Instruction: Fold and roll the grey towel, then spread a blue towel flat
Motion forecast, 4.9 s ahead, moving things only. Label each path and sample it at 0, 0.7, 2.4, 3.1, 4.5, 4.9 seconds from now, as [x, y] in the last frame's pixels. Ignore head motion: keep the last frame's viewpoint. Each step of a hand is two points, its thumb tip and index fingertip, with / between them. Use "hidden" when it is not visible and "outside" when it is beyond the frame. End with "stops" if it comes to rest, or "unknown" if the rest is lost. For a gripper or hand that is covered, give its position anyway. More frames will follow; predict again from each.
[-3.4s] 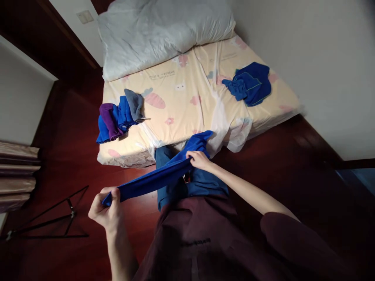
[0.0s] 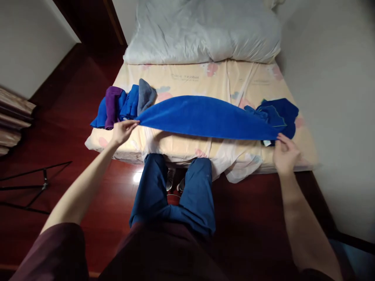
long blue towel: [202, 117] [201, 140] [195, 139] [196, 130] stops
left hand: [140, 123]/[139, 123] [150, 146]/[150, 148] [156, 113]/[152, 112] [168, 115]/[166, 106] [196, 139]/[196, 128] [169, 136]/[165, 125]
right hand: [278, 142]/[274, 137] [252, 165]/[248, 162] [245, 121]/[245, 121] [240, 117]/[244, 113] [193, 135]/[195, 126] [218, 139]/[222, 131]

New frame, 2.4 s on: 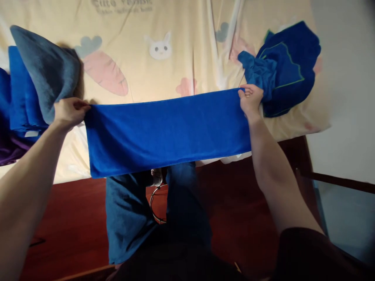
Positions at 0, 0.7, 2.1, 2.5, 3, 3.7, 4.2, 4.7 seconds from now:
long blue towel: [170, 133] [168, 119] [165, 124] stops
left hand: [91, 107]/[85, 105] [112, 105]/[102, 89] [169, 138]/[164, 119] [125, 147]/[111, 129] [109, 153]/[90, 141] [128, 225]/[110, 213] [130, 218]/[113, 207] [129, 217]/[113, 206]
right hand: [238, 86]/[238, 85] [230, 81]/[235, 71] [164, 132]/[163, 115] [202, 129]/[205, 114] [230, 132]/[239, 118] [182, 198]/[191, 181] [169, 187]/[179, 171] [169, 174]/[169, 165]

